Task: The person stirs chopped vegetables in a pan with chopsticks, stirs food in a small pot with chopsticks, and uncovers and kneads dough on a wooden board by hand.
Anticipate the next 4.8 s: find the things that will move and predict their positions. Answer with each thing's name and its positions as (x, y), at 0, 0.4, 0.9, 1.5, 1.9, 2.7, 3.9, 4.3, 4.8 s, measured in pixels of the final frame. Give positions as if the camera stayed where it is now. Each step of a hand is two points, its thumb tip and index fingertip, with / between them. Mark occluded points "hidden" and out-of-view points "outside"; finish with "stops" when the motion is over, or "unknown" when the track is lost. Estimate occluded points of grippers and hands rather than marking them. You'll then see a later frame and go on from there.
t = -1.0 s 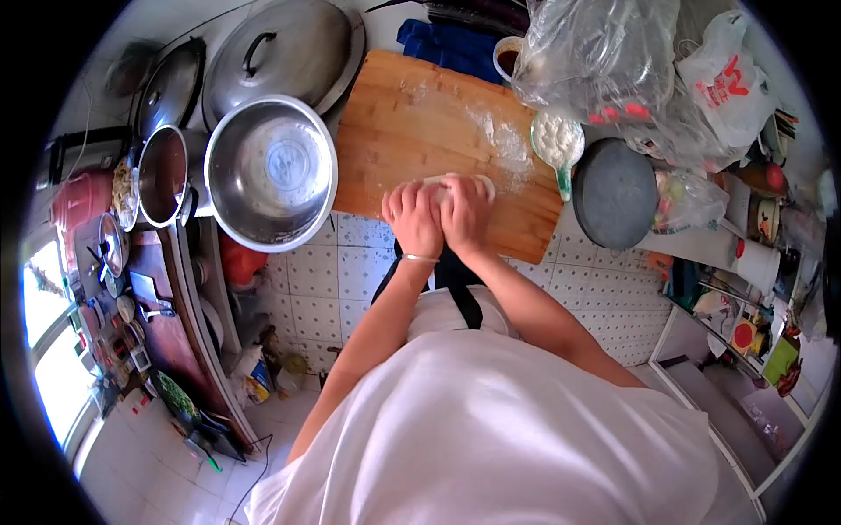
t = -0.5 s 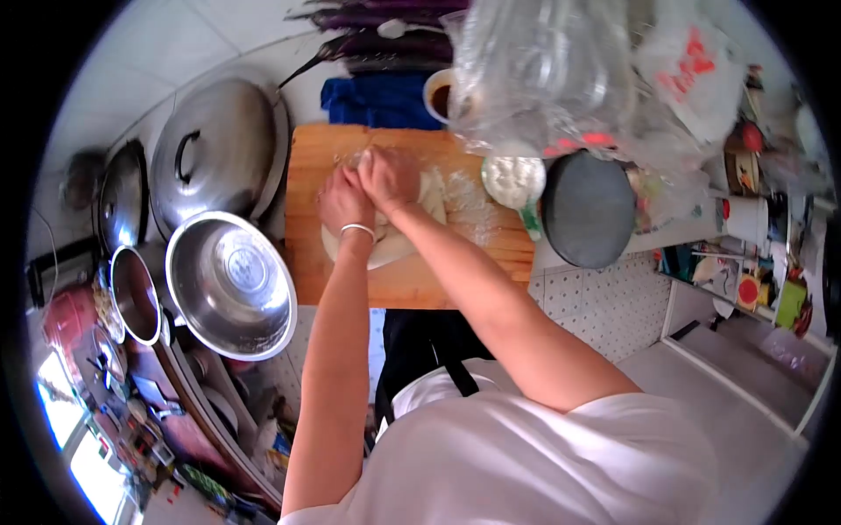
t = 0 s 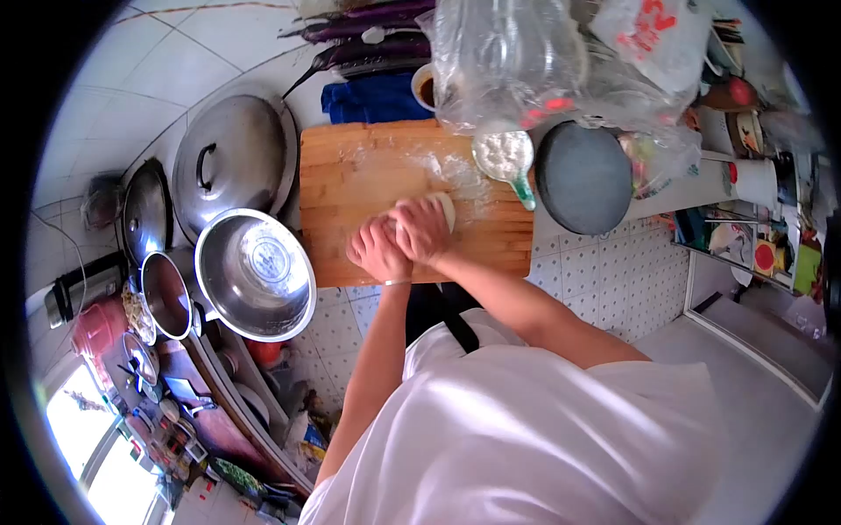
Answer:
white dough: (418, 219) (383, 199) (397, 235) (375, 188) (408, 211) (398, 217) (384, 209) (380, 183) (401, 214)
left hand: (394, 226)/(383, 219) (350, 147)/(349, 155) (418, 242)/(403, 226) (359, 146)/(357, 150) (368, 214)/(392, 215) (377, 213)/(374, 205) (395, 206)/(383, 190) (364, 138)/(361, 139) (381, 222)/(399, 229)
right hand: (396, 226)/(395, 214) (358, 148)/(362, 150) (409, 237)/(410, 229) (359, 125)/(365, 133) (377, 165)/(392, 164) (391, 215)/(386, 203) (387, 202)/(387, 193) (369, 120)/(370, 127) (417, 187)/(425, 186)

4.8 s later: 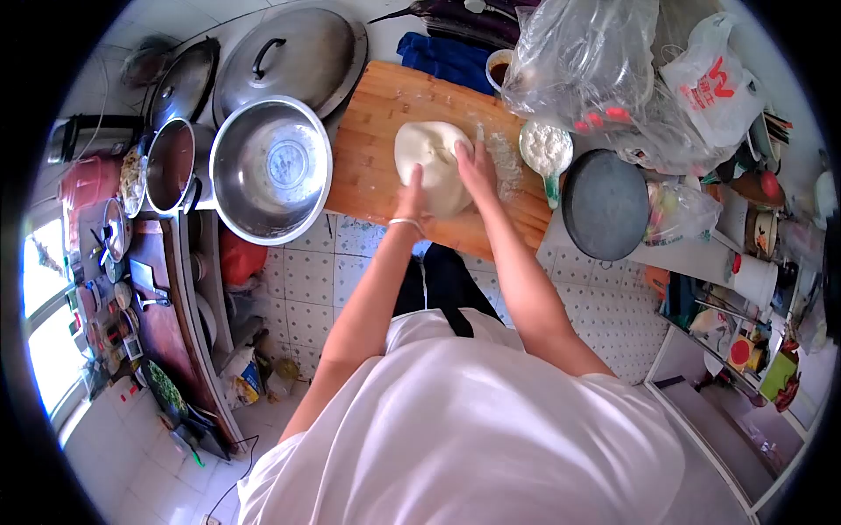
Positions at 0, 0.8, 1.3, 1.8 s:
white dough: (434, 165) (433, 166) (433, 155) (429, 186)
left hand: (413, 165)/(423, 182) (438, 146)/(433, 126) (437, 99)/(427, 110) (435, 191)/(434, 175)
right hand: (460, 144)/(466, 149) (429, 150)/(432, 137) (437, 112)/(441, 110) (438, 191)/(444, 177)

